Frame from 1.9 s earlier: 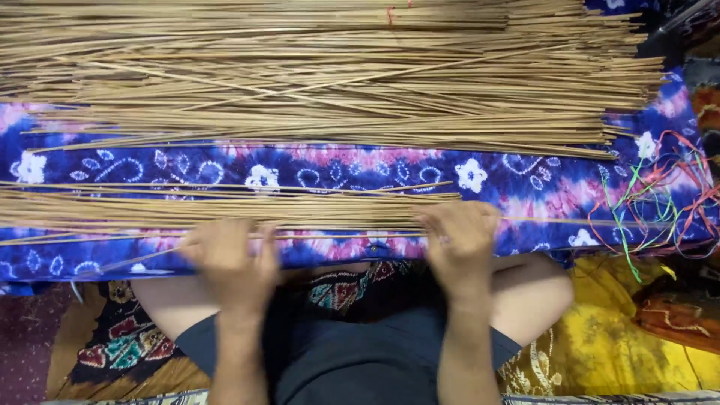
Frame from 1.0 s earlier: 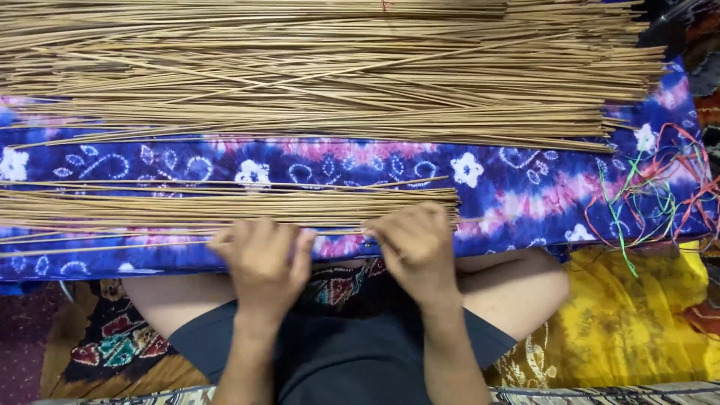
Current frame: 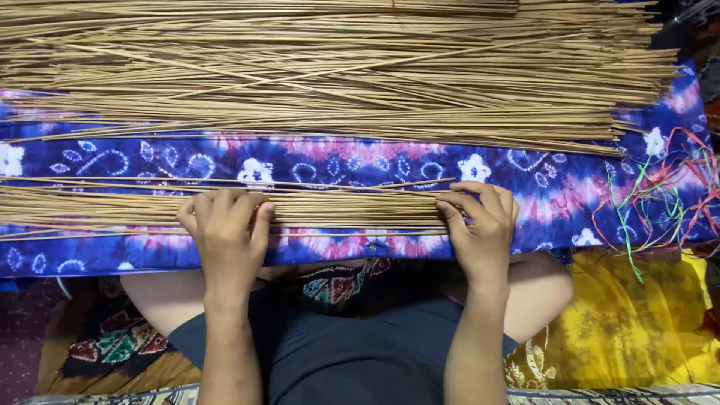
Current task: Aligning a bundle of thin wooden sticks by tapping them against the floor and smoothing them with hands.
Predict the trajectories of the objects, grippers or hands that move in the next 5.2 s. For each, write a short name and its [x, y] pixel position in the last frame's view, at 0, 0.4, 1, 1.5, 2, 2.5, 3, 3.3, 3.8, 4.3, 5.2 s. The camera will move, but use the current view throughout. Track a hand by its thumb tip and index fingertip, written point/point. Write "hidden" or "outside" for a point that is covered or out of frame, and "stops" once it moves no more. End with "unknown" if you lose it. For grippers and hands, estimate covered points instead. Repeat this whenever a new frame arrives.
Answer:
bundle of thin wooden sticks: [231, 208] [231, 208] [226, 208] [231, 207] [236, 208] [257, 206] [255, 203] [252, 204] [244, 205] [214, 210] [198, 217]
left hand: [275, 204]/[267, 202] [306, 234]/[289, 189] [307, 225]/[283, 185] [308, 221]/[281, 193] [307, 222]/[294, 189] [329, 211]/[320, 188] [324, 202]/[313, 186] [322, 200]/[311, 184] [323, 201]/[312, 185] [333, 218]/[316, 190] [338, 227]/[325, 194]
right hand: [437, 202]/[438, 199] [452, 200]/[447, 178] [425, 223]/[437, 197] [510, 198]/[470, 154] [453, 192]/[437, 178] [468, 189]/[452, 180] [464, 196]/[459, 187] [461, 193]/[458, 192] [449, 206]/[450, 199] [483, 188]/[475, 169] [447, 212]/[433, 190]

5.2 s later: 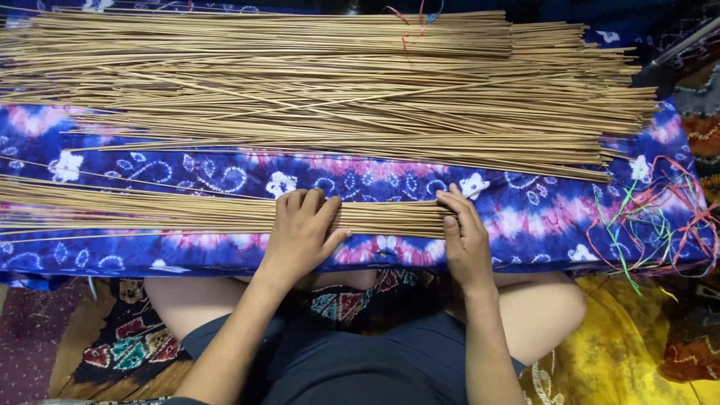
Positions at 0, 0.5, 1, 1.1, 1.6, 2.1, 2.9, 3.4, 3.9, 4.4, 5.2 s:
bundle of thin wooden sticks: [234, 214] [238, 213] [242, 213] [242, 214] [243, 213] [244, 209] [241, 209] [238, 211] [240, 235] [245, 228] [252, 229]
left hand: [349, 231]/[339, 201] [350, 229]/[338, 200] [346, 231]/[350, 201] [347, 232]/[350, 201] [350, 234]/[342, 201] [352, 233]/[341, 200] [355, 234]/[339, 202] [342, 227]/[342, 197] [308, 220]/[302, 231] [292, 218]/[290, 226] [340, 226]/[336, 218]
right hand: [446, 214]/[434, 198] [446, 211]/[441, 193] [417, 232]/[423, 206] [420, 238]/[422, 212] [416, 253]/[419, 231] [415, 254]/[421, 239] [414, 258]/[421, 240] [435, 217]/[431, 198] [425, 227]/[419, 210] [495, 184]/[448, 173] [500, 181]/[497, 167]

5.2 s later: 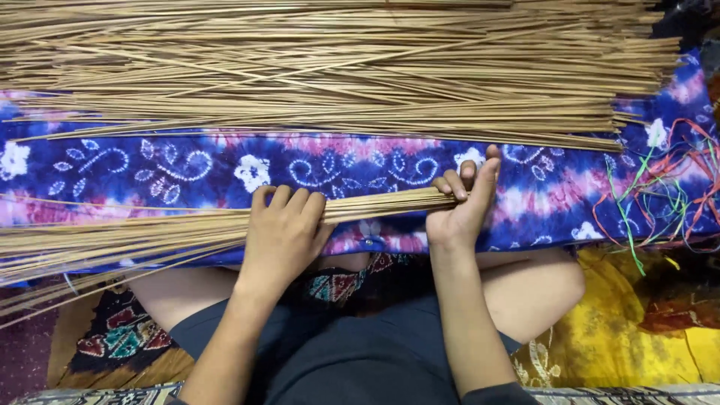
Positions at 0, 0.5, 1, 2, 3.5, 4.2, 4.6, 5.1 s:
bundle of thin wooden sticks: [223, 228] [238, 228] [241, 210] [257, 212] [252, 206] [247, 209] stops
single thin wooden stick: hidden hidden hidden hidden hidden [328, 160] [325, 154] [324, 197]
left hand: [322, 220]/[316, 212] [278, 211]/[261, 228] [290, 191]/[283, 207] [323, 189]/[317, 209] [325, 199]/[312, 176] [317, 156]/[310, 152] [302, 150]/[303, 153] [331, 203]/[298, 217]
right hand: [501, 165]/[498, 148] [541, 182]/[503, 151] [466, 179]/[420, 191] [413, 223]/[409, 195] [418, 207]/[426, 177] [423, 172]/[423, 157] [426, 170]/[427, 164] [389, 199]/[391, 197]

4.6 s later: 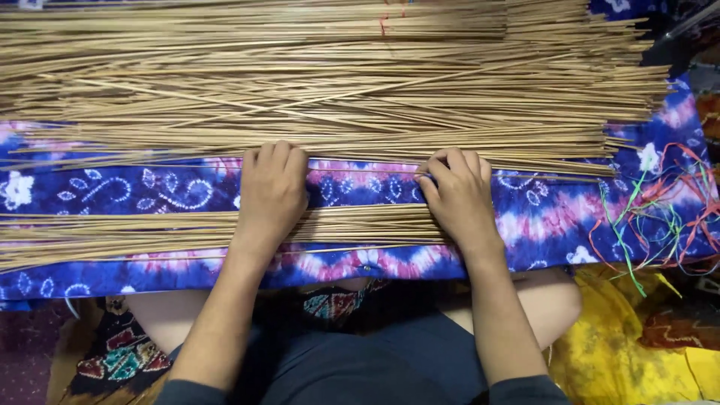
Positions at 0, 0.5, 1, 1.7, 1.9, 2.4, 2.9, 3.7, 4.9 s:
single thin wooden stick: [321, 169] [320, 210] [267, 218] [311, 221] [316, 232] [266, 219] [262, 241] [246, 232] [229, 216]
left hand: [298, 165]/[300, 168] [326, 216]/[295, 229] [214, 217]/[196, 227] [254, 216]/[248, 222] [339, 233]/[336, 230] [262, 213]/[257, 215] [320, 227]/[321, 224] [275, 224]/[268, 225] [228, 213]/[218, 228]
right hand: [419, 182]/[419, 176] [383, 210]/[385, 209] [410, 204]/[412, 204] [395, 211]/[396, 210] [348, 232]/[345, 230] [419, 213]/[419, 214] [390, 227]/[385, 223] [431, 222]/[425, 222] [442, 205]/[437, 206]

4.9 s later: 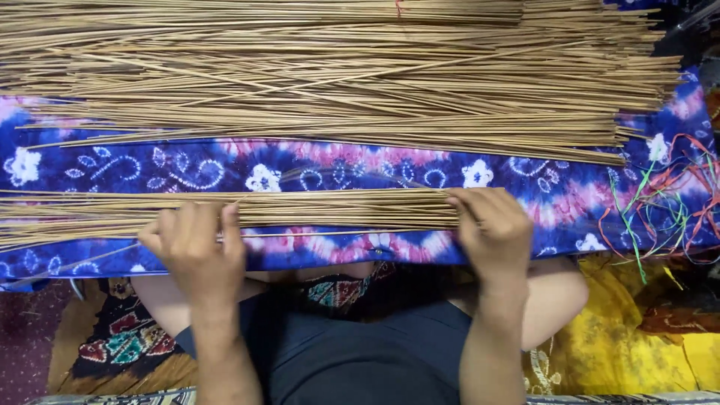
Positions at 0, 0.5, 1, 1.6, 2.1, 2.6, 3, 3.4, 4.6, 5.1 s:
single thin wooden stick: [236, 204] [325, 209] [332, 231] [331, 217] [242, 211] [296, 214] [268, 220] [263, 213] [316, 215] [255, 214]
left hand: [235, 200]/[225, 216] [250, 214]/[247, 212] [311, 228]/[306, 229] [267, 219]/[267, 218] [225, 213]/[215, 216] [243, 213]/[236, 220] [263, 211]/[250, 220] [261, 210]/[240, 219] [260, 217]/[258, 221] [245, 212]/[239, 215]
right hand: [454, 196]/[449, 197] [444, 204]/[433, 203] [396, 226]/[386, 221] [429, 214]/[415, 206] [441, 198]/[431, 196] [436, 198]/[432, 199] [424, 202]/[422, 202] [441, 203]/[441, 202] [428, 210]/[426, 209] [434, 212]/[429, 213]

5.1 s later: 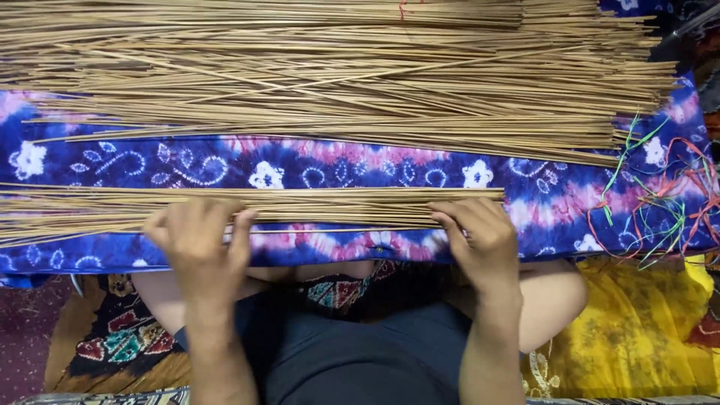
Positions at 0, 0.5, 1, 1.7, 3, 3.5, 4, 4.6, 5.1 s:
single thin wooden stick: [259, 209] [261, 205] [299, 210] [333, 226] [329, 218] [353, 221] [352, 228] [287, 223] [275, 222]
left hand: [249, 208]/[243, 211] [245, 206]/[234, 211] [241, 209]/[231, 212] [316, 224]/[307, 226] [299, 199]/[299, 211] [347, 220]/[331, 227] [327, 227]/[306, 234] [278, 219]/[264, 226] [273, 219]/[250, 225]
right hand: [436, 210]/[431, 211] [469, 207]/[466, 207] [448, 211]/[445, 210] [381, 220]/[378, 220] [438, 207]/[435, 212] [407, 215]/[407, 216] [401, 227]/[398, 226] [428, 225]/[430, 223] [435, 227]/[444, 235]

